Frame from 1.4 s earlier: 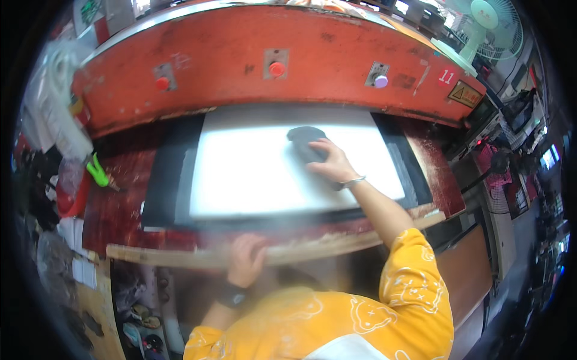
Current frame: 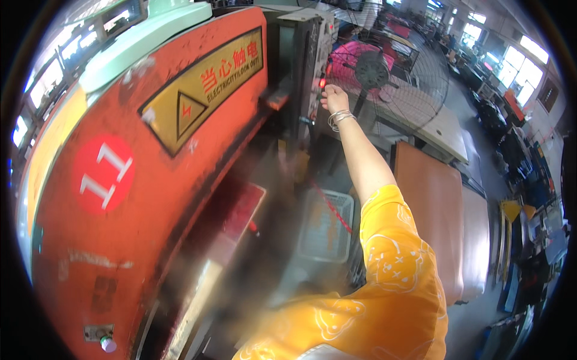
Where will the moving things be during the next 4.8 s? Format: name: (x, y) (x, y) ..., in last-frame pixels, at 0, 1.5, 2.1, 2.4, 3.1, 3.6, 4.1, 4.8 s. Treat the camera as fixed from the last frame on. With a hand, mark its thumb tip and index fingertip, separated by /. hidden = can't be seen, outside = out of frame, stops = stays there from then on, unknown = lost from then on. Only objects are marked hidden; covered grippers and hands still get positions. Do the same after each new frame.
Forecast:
red sliding press table with white cutting board: (212, 256) (212, 256) (212, 256) (197, 270) (206, 250) (206, 250) (206, 250) (173, 307)
left hand: (151, 359)/outside outside (148, 358)/outside (148, 357)/outside (144, 354)/outside (143, 351)/(141, 355) (147, 350)/(149, 350) (173, 339)/(174, 342)
right hand: (326, 85)/(326, 87) (319, 104)/(315, 108) (313, 135)/(319, 115) (314, 130)/(309, 114) (320, 84)/(318, 84) (321, 68)/(322, 58) (320, 46)/(325, 28) (270, 102)/(262, 88)

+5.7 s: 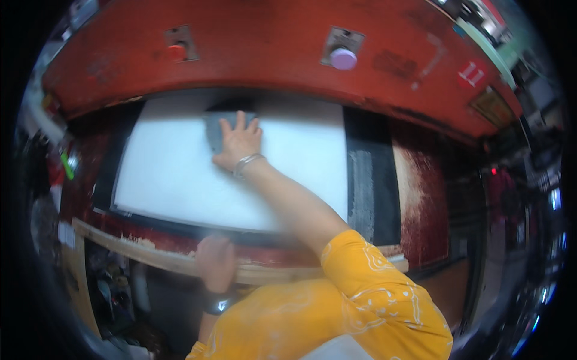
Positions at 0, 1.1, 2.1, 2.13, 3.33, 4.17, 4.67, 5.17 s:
grey metal cutting die: (225, 130) (372, 172) stops
bright green hand tool: (67, 165) (67, 165) (67, 165) (67, 165) (67, 165) (75, 145) (64, 64) hidden
red sliding press table with white cutting board: (239, 175) (235, 148) stops
left hand: (229, 247)/(226, 243) (257, 33)/(258, 38) (233, 17)/(238, 31) (234, 17)/(239, 31) (208, 242)/(218, 243) outside (88, 275)/(90, 276) (86, 276)/(88, 274)
right hand: (220, 157)/(226, 120) (478, 187)/(480, 180) (513, 143)/(522, 139) (514, 143)/(522, 139) (489, 111)/(491, 95) (80, 152)/(83, 137) (79, 80)/(82, 64) unknown

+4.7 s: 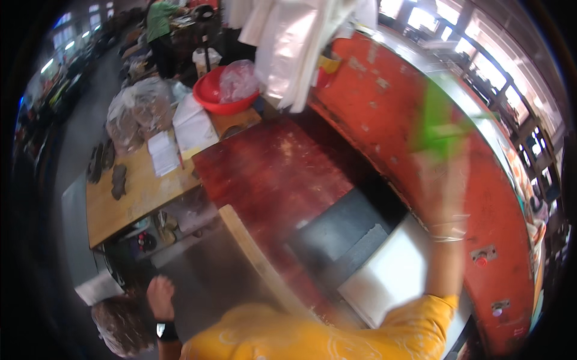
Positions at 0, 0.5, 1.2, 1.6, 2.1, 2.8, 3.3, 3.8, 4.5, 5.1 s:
grey-green leather sheet: (79, 229) (79, 229) (88, 237) (79, 234) (55, 250) (86, 337) hidden hidden (408, 346) (411, 326)
bright green hand tool: (437, 121) hidden hidden hidden hidden hidden hidden hidden (478, 116) (478, 116)
left hand: (159, 279)/(162, 283) (148, 265)/(152, 262) outside (113, 322)/(115, 322) (77, 295)/(78, 295) (95, 351)/(98, 359) outside outside (333, 319)/(341, 304) (328, 285)/(334, 266)
right hand: (419, 165)/(428, 143) (264, 46)/(266, 20) (107, 258)/(111, 261) (96, 254)/(101, 257) (73, 282)/(80, 285) unknown

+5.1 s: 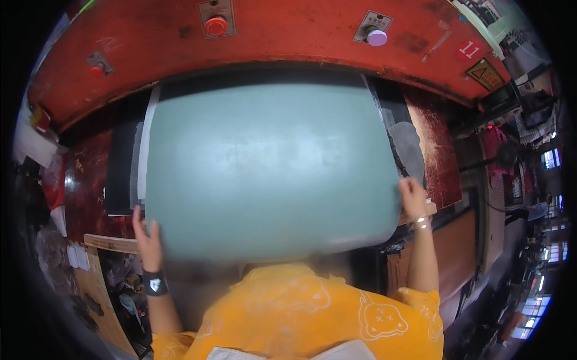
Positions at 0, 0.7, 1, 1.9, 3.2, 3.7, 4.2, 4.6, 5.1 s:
grey metal cutting die: (408, 149) (408, 149) (408, 149) (399, 108) (171, 104) (166, 127) (166, 127) (166, 139) (166, 153)
grey-green leather sheet: (270, 166) (269, 142) (277, 138) (249, 116) (218, 123) stops
red sliding press table with white cutting board: (266, 171) (266, 171) (266, 171) (266, 171) (266, 171) (221, 150) (217, 157) (208, 156) (210, 157)
left hand: (150, 220)/(135, 204) (140, 177)/(132, 164) (138, 163)/(132, 151) (156, 147)/(148, 137) (165, 170)/(155, 141) (174, 218)/(174, 202) (171, 205)/(170, 202) stops
right hand: (397, 181)/(402, 182) (386, 169)/(394, 169) (385, 149)/(393, 138) (400, 128)/(400, 103) (180, 134)/(185, 106) (272, 104)/(291, 84) (404, 49)/(431, 66) (330, 125)/(345, 116) (240, 212)/(244, 194)

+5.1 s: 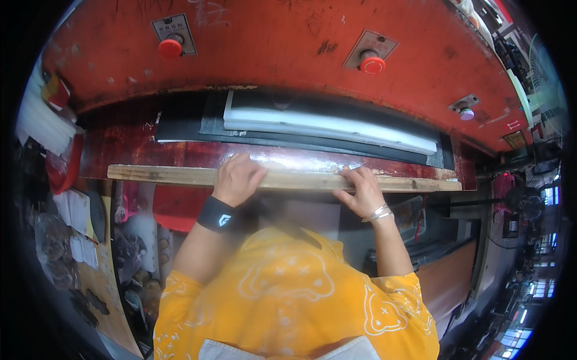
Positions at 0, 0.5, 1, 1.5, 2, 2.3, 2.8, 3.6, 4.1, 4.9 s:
grey metal cutting die: (287, 118) (284, 133) (337, 177) (340, 161) (347, 122) (347, 122) (350, 127) (354, 134) (393, 169) (398, 169)
red sliding press table with white cutting board: (316, 135) (310, 190) (310, 190) (310, 190) (324, 163) (334, 143) (338, 129) (335, 181) stops
left hand: (262, 171)/(255, 173) (250, 175)/(249, 161) (249, 188)/(252, 165) (247, 180)/(250, 157) (291, 218)/(298, 208) (306, 188)/(307, 182) (312, 158)/(309, 161) (318, 177)/(318, 160) (307, 194)/(311, 170) (318, 218)/(323, 200)
right hand: (339, 192)/(343, 176) (263, 164)/(282, 124) (339, 202)/(347, 161) (325, 191)/(334, 166) (433, 120)/(455, 120) (463, 98)/(480, 110) (363, 180)/(366, 164) (322, 159)/(348, 121) (386, 194)/(392, 158) (401, 168)/(419, 148)

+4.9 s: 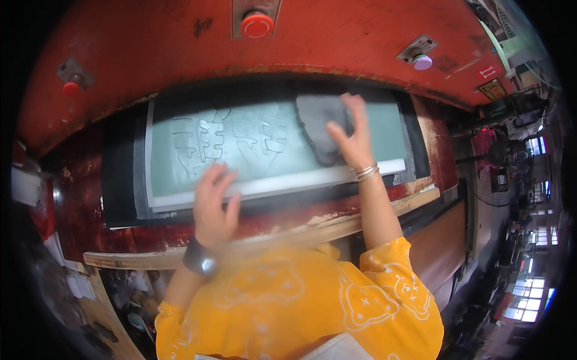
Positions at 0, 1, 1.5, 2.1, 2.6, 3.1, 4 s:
grey metal cutting die: (323, 124) (324, 138) (325, 144) (324, 104) (364, 110) (366, 115) hidden
red sliding press table with white cutting board: (270, 157) (280, 184) (285, 175) (285, 146) (285, 146) (285, 146) (301, 192)
left hand: (237, 198)/(236, 177) (272, 235)/(268, 237) (276, 234)/(268, 236) (301, 164)/(296, 127) (300, 162)/(293, 126) (288, 173)/(288, 144) (296, 231)/(293, 229)
right hand: (333, 124)/(353, 97) (327, 234)/(327, 221) (338, 218)/(335, 202) (318, 141)/(325, 114) (359, 142)/(364, 122) (377, 132)/(387, 115) (346, 222)/(347, 210)

